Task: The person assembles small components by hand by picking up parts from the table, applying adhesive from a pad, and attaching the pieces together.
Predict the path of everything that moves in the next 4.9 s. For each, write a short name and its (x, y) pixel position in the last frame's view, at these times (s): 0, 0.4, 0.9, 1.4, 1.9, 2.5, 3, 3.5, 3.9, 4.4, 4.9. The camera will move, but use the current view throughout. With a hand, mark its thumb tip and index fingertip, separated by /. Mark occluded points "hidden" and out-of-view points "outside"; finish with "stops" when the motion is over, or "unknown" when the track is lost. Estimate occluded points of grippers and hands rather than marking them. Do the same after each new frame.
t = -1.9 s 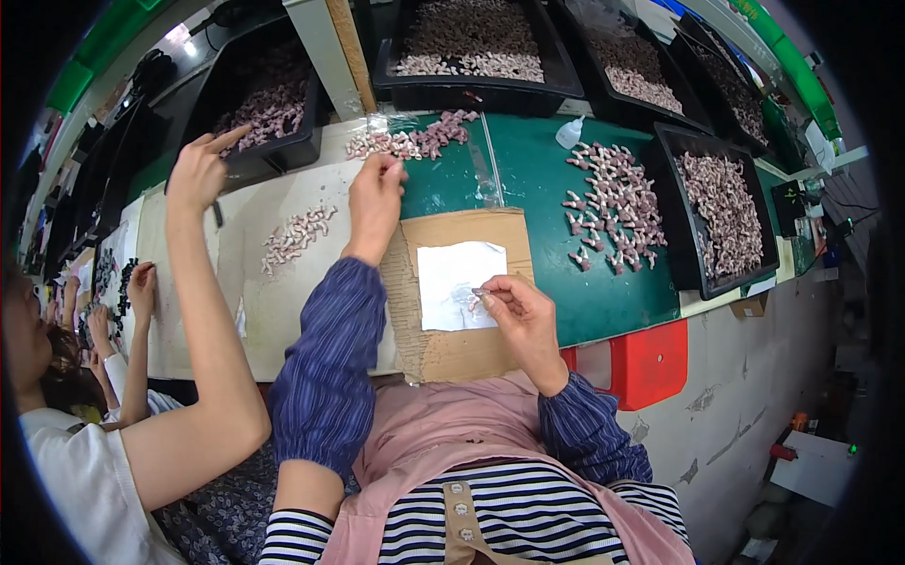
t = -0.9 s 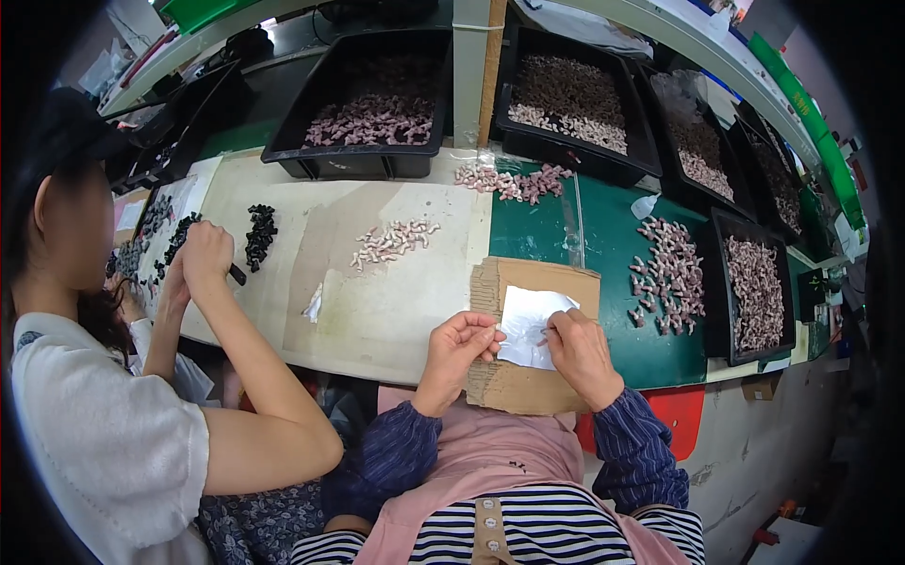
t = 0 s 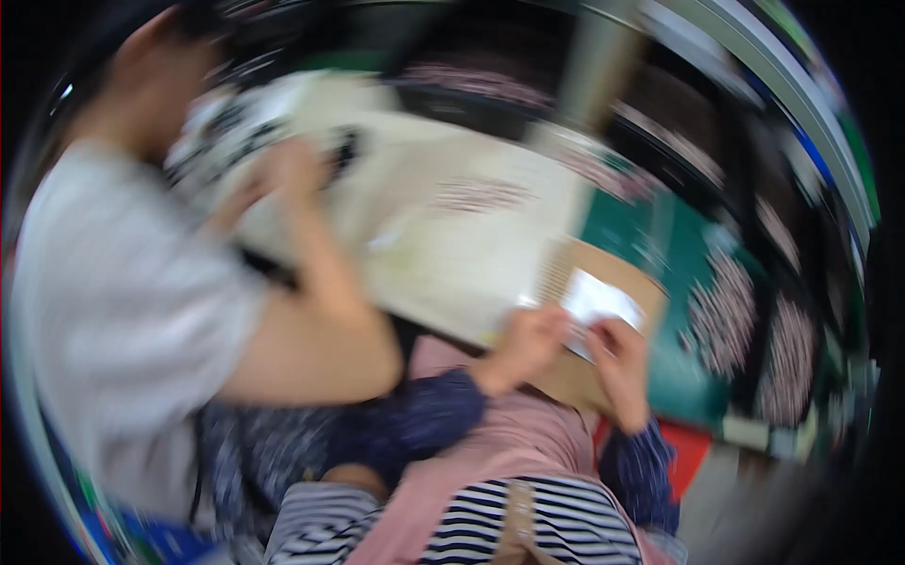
small mauve toy body with pale limb: (585, 339) (574, 337) (562, 351) hidden hidden (563, 387) (581, 361) (616, 356) (617, 375) (620, 383) (615, 384)
small pale pink toy limb: hidden hidden hidden hidden hidden (558, 383) (574, 363) (609, 356) (611, 371) (611, 378) (609, 381)
left hand: (565, 325)/(567, 325) (567, 326)/(567, 326) (556, 346)/(546, 345) (553, 377)/(547, 365) (557, 398)/(566, 386) (560, 400)/(554, 396) (578, 374)/(571, 368) (605, 365)/(603, 360) (601, 376)/(607, 365) (608, 383)/(612, 373) (604, 372)/(605, 375)
right hand: (591, 337)/(591, 333) (579, 339)/(581, 335) (566, 356)/(568, 355) (561, 373)/(565, 370) (562, 386)/(565, 389) (565, 392)/(567, 392) (585, 364)/(585, 363) (632, 358)/(631, 345) (631, 375)/(630, 367) (628, 385)/(632, 374) (621, 390)/(629, 379)

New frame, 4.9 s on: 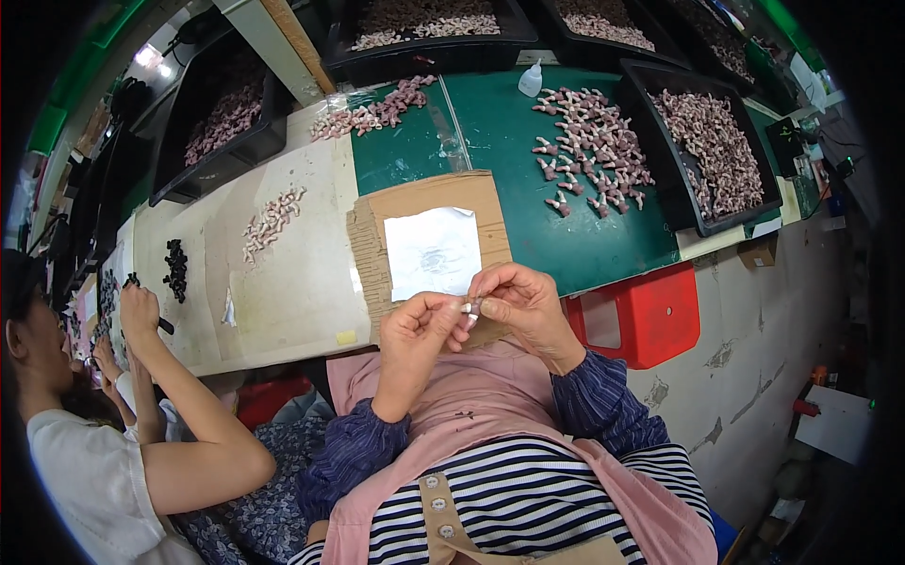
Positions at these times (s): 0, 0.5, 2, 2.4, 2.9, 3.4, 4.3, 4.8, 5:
small mauve toy body with pale limb: (474, 307) (520, 239) hidden hidden hidden hidden hidden hidden hidden
small pale pink toy limb: (465, 308) (515, 230) hidden hidden hidden hidden hidden hidden hidden
small mauve toy body: hidden hidden hidden hidden hidden hidden (470, 115) (471, 209) (464, 236)
small pale pink toy limb: hidden hidden hidden hidden hidden hidden hidden (312, 228) (331, 256)
left hand: (453, 303)/(462, 302) (427, 294)/(441, 290) (309, 256)/(311, 249) (314, 257)/(318, 252) (324, 258)/(326, 253) (328, 256)/(330, 251) (311, 223)/(307, 214) (312, 235)/(308, 223) (326, 264)/(327, 249)
right hand: (482, 309)/(483, 293) (529, 244)/(533, 236) (498, 134)/(490, 120) (525, 134)/(510, 119) (436, 124)/(402, 113) (452, 91)/(433, 81) (469, 120)/(470, 116) (477, 211)/(473, 202) (469, 238)/(466, 226)

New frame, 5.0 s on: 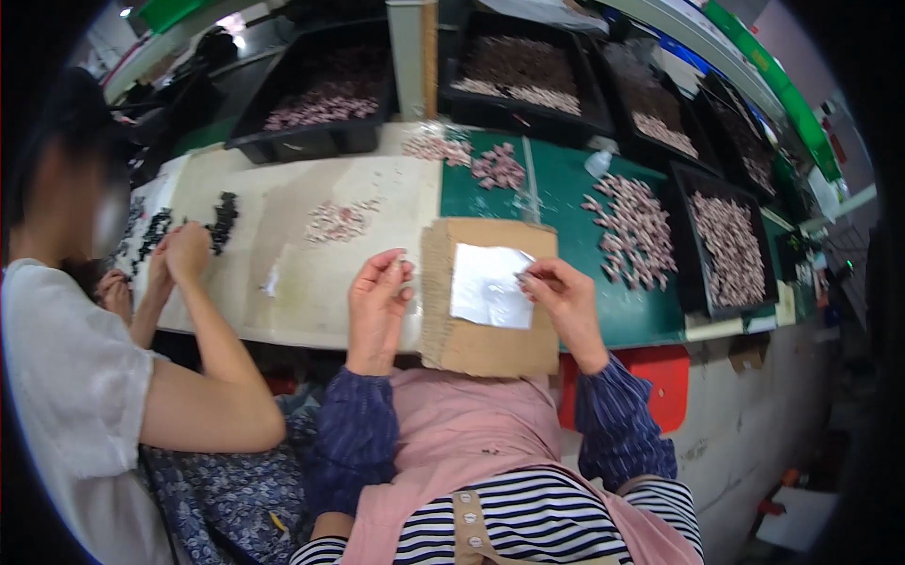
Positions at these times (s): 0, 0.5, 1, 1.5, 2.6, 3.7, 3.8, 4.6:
small mauve toy body: (522, 278) (507, 285) (501, 282) (502, 284) (474, 329) (511, 314) (512, 313) (509, 288)
small pale pink toy limb: (402, 260) (462, 322) (459, 318) (463, 315) (467, 332) (506, 322) (507, 322) (507, 297)
left hand: (395, 265)/(398, 253) (454, 319)/(460, 316) (450, 318)/(457, 310) (454, 320)/(458, 312) (460, 334)/(457, 329) (411, 167)/(410, 164) (412, 170)/(411, 167) (445, 314)/(449, 312)
right hand: (526, 281)/(526, 270) (516, 291)/(517, 281) (509, 288)/(513, 282) (513, 289)/(514, 284) (474, 340)/(477, 330) (513, 318)/(514, 311) (514, 318)/(515, 311) (519, 282)/(518, 277)

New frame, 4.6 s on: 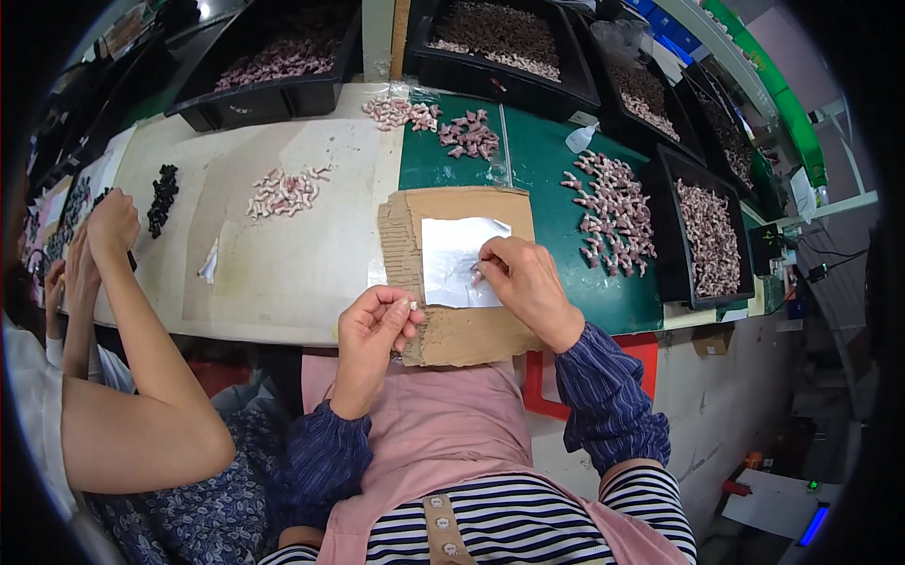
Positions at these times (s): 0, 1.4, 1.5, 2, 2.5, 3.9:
small mauve toy body: (478, 270) (437, 309) (438, 311) (494, 296) (575, 228) hidden
small pale pink toy limb: (475, 280) (436, 324) (437, 326) (488, 308) hidden hidden
small pale pink toy limb: (413, 305) (424, 310) (427, 310) (484, 295) (567, 223) hidden
left hand: (405, 300)/(409, 297) (423, 308)/(424, 309) (425, 310)/(426, 311) (428, 303)/(426, 293) (381, 281)/(379, 267) (304, 213)/(306, 203)
right hand: (489, 263)/(488, 257) (451, 311)/(452, 298) (452, 314)/(453, 303) (509, 297)/(513, 286) (579, 240)/(579, 232) (494, 258)/(495, 248)

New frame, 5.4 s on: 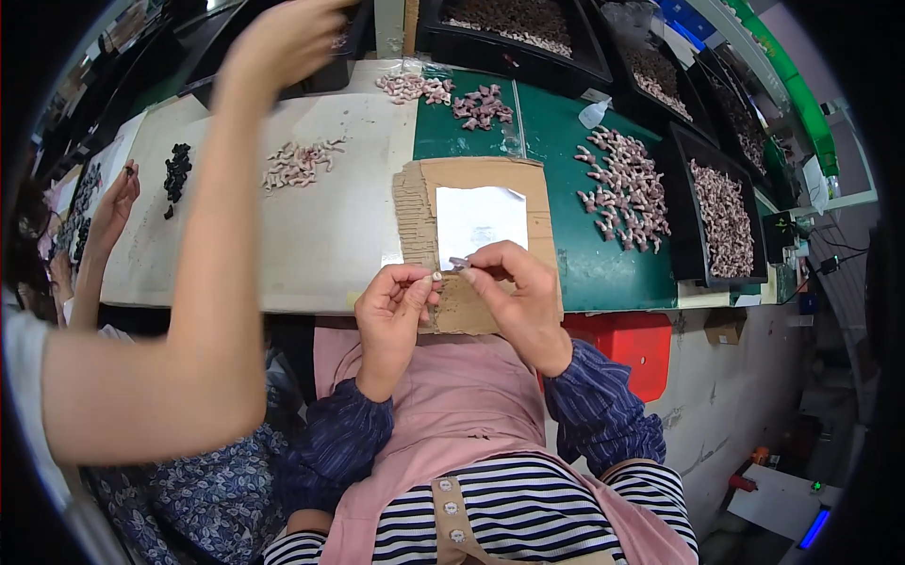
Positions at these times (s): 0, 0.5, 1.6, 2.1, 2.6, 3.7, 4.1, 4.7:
small mauve toy body: (460, 263) (449, 276) (504, 249) (513, 247) (501, 241) (468, 258) (460, 271) (472, 291)
small pale pink toy limb: (437, 277) (442, 283) (500, 260) (509, 258) (499, 255) (470, 275) (462, 289) (474, 305)
small pale pink toy limb: hidden hidden hidden hidden (396, 104) (434, 262) (449, 275) (465, 293)
left hand: (426, 278)/(427, 271) (434, 288)/(435, 281) (452, 114)/(453, 110) (415, 99)/(416, 93) (393, 108)/(396, 109) (428, 271)/(426, 261) (442, 284)/(439, 273) (444, 310)/(457, 297)
right hand: (469, 273)/(475, 263) (457, 287)/(462, 277) (510, 253)/(509, 245) (518, 252)/(519, 242) (513, 240)/(511, 231) (482, 258)/(481, 244) (477, 272)/(475, 259) (486, 292)/(489, 283)

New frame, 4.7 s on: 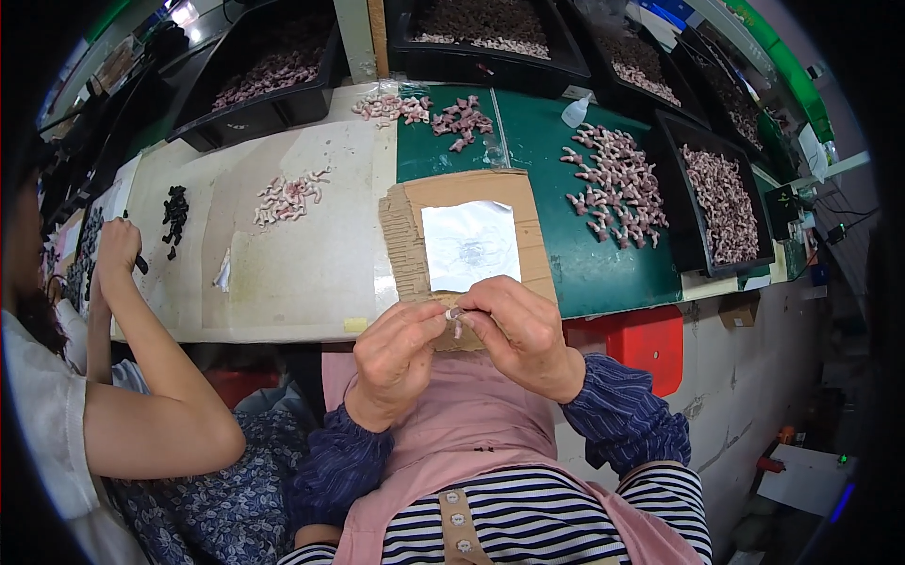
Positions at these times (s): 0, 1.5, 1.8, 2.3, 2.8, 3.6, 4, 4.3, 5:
small mauve toy body: hidden hidden (483, 122) (497, 157) (487, 233) (473, 248) (443, 287) (438, 298) (478, 254)
small pale pink toy limb: hidden hidden hidden hidden (358, 279) (429, 300) (431, 299) (433, 305) (479, 269)
left hand: (431, 333)/(440, 320) (374, 283)/(375, 274) (309, 258)/(306, 248) (298, 229)/(294, 225) (355, 279)/(354, 271) (420, 308)/(419, 299) (424, 309)/(424, 299) (426, 313)/(422, 308) (362, 144)/(362, 139)
right hand: (469, 312)/(469, 304) (485, 136)/(483, 130) (494, 133)/(490, 125) (505, 153)/(500, 151) (496, 242)/(496, 226) (484, 259)/(483, 251) (454, 298)/(457, 286) (447, 308)/(451, 299) (490, 252)/(487, 244)

